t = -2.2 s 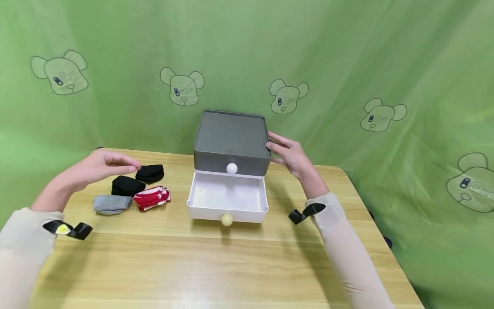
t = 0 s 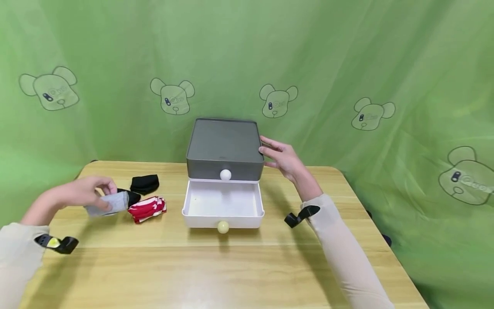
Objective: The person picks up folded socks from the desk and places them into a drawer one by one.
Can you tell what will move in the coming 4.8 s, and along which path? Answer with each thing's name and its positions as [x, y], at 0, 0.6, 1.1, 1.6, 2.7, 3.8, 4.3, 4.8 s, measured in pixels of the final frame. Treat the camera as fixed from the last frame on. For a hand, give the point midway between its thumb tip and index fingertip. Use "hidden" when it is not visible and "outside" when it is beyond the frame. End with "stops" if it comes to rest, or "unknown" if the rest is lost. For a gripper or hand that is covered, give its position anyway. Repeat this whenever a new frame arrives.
folded gray socks: [108, 203] [174, 182] [205, 188] [221, 194] [245, 202] [246, 203] [240, 199] [240, 199]
left hand: [127, 202] [190, 181] [220, 187] [238, 192] [259, 198] [261, 197] [257, 182] [210, 160]

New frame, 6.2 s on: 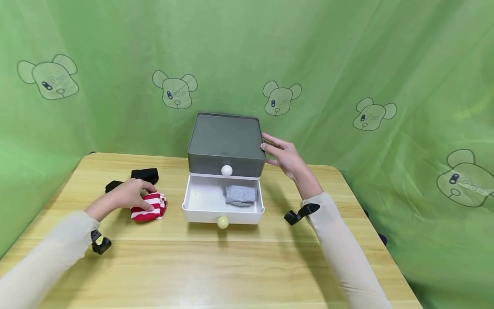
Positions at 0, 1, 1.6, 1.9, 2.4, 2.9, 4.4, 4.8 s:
red and white striped socks: [149, 207] [151, 206] [164, 175] [188, 178] [208, 182] [206, 193] [206, 198] [206, 198]
left hand: [170, 200] [172, 200] [184, 169] [205, 170] [224, 175] [226, 186] [228, 191] [227, 190]

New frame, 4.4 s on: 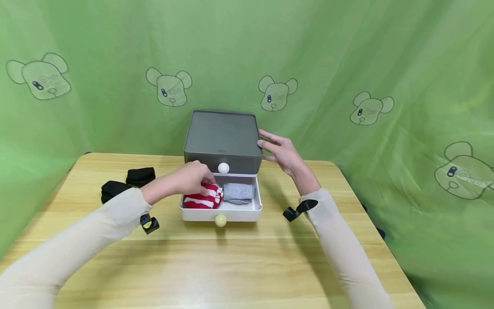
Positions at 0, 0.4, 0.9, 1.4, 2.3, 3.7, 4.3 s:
folded gray socks: [239, 193] [239, 193] [239, 193] [239, 193] [239, 193] [239, 185] [238, 180]
red and white striped socks: [203, 197] [203, 196] [204, 196] [204, 196] [204, 196] [205, 186] [204, 178]
white drawer with yellow knob: [221, 203] [221, 203] [221, 203] [221, 203] [221, 203] [222, 195] [222, 187]
left hand: [226, 189] [224, 188] [221, 186] [223, 221] [240, 225] [240, 211] [239, 198]

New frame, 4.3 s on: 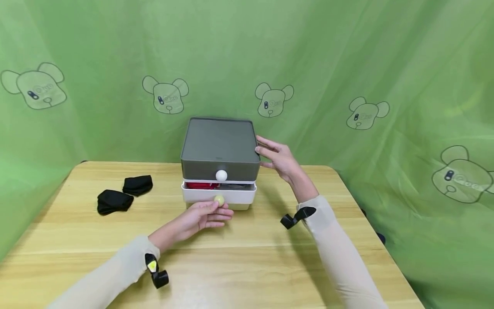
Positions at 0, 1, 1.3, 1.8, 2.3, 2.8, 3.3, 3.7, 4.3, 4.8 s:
yellow drawer with gray knob: [230, 207] [230, 207] [230, 207] [230, 207] [219, 203] [218, 202] [218, 203] [219, 204] [217, 208] [217, 211]
left hand: [237, 205] [236, 197] [232, 201] [228, 208] [232, 208] [232, 207] [232, 207] [232, 209] [233, 217] [232, 222]

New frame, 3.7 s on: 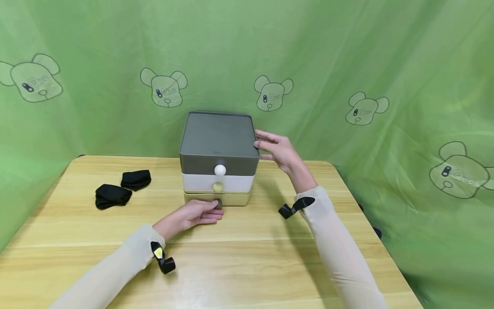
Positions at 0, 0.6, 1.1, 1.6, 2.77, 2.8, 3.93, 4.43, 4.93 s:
yellow drawer with gray knob: [218, 199] [217, 203] [216, 206] [216, 210] [217, 216] stops
left hand: [231, 204] [232, 212] [231, 216] [232, 225] [224, 241] [223, 239] [129, 175] unknown

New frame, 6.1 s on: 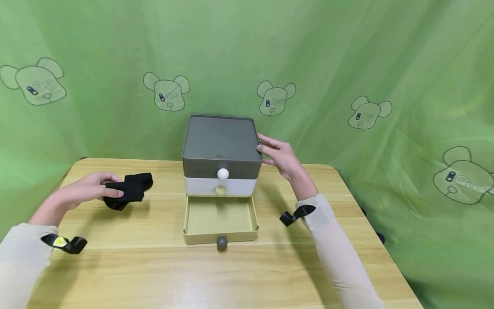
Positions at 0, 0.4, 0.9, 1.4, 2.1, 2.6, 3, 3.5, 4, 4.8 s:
folded black socks: [123, 194] [150, 186] [203, 200] [225, 214] [234, 216] stops
left hand: [139, 190] [165, 182] [215, 195] [237, 210] [242, 212] [239, 211] [239, 209] [237, 212] [227, 210] [165, 165]

